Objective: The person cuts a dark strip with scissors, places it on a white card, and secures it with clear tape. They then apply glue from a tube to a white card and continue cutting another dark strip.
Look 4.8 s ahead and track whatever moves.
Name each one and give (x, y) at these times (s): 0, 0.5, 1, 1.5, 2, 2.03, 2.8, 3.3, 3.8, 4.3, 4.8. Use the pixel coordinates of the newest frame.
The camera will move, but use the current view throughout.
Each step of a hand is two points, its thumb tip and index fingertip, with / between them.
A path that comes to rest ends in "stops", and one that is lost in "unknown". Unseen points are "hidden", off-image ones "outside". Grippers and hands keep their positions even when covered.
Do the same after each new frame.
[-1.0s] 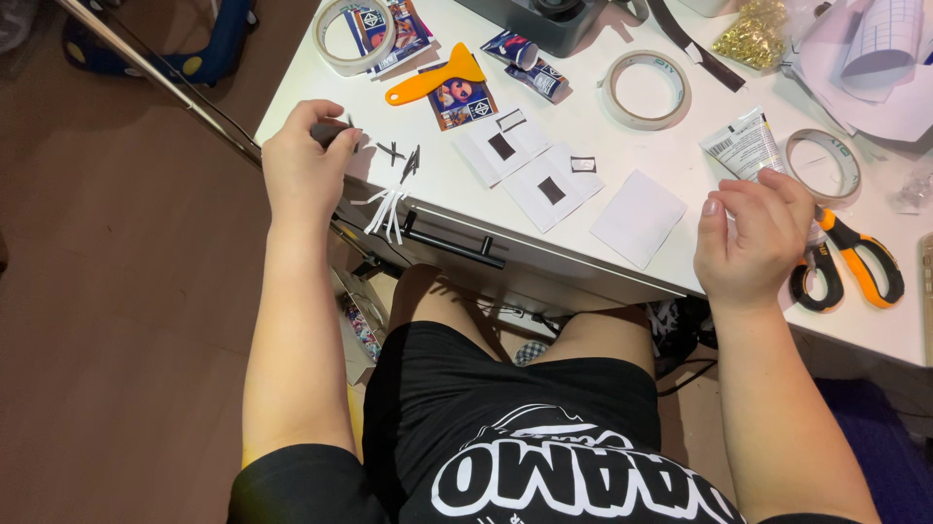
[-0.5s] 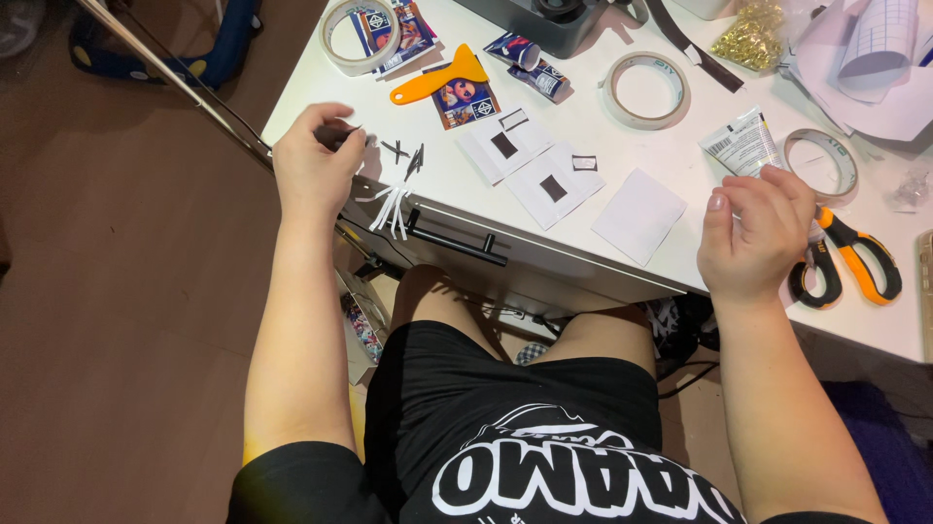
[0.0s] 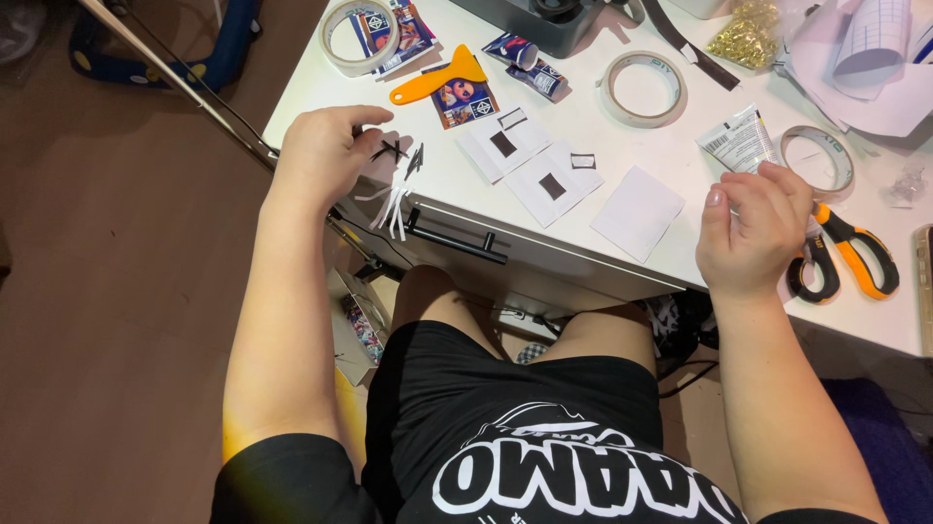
dark magnetic strip: (354, 134) (453, 281) (562, 316) (575, 312) (585, 327) (585, 327) (581, 333) (575, 357) (544, 312) (543, 283) (540, 277)
orange and black scissors: (821, 221) (821, 221) (821, 221) (821, 221) (821, 221) (821, 221) (821, 221) (821, 221) (816, 220) (824, 212) (922, 195)
left hand: (371, 133)/(388, 120) (396, 210)/(470, 195) (555, 274)/(577, 265) (567, 312)/(585, 310) (584, 327)/(596, 323) (584, 326)/(596, 323) (579, 327)/(580, 328) (578, 344)/(578, 334) (531, 304)/(519, 292) (531, 291)/(524, 274) (526, 287)/(515, 272)
right hand: (721, 190)/(719, 192) (708, 236)/(701, 228) (575, 308)/(587, 295) (598, 314)/(585, 319) (604, 312)/(595, 319) (603, 312)/(595, 319) (591, 318)/(592, 335) (588, 332)/(580, 346) (848, 260)/(855, 230) (837, 265)/(876, 204) (924, 256)/(922, 227)

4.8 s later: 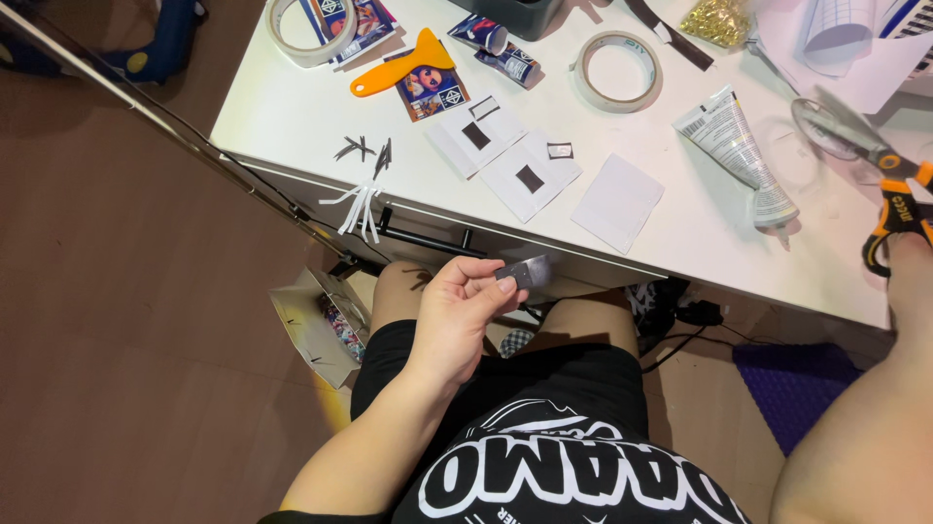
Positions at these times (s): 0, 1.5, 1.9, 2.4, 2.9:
dark magnetic strip: (523, 274) (388, 179) (391, 180) (362, 182) (422, 228)
orange and black scissors: (891, 170) (424, 251) (427, 253) (435, 271) (520, 332)
left hand: (510, 285)/(497, 270) (382, 187)/(374, 177) (387, 188)/(379, 177) (363, 191)/(351, 181) (423, 232)/(416, 197)
right hand: (892, 230)/(889, 201) (442, 291)/(440, 256) (441, 291)/(440, 260) (496, 314)/(443, 280) (576, 381)/(514, 346)

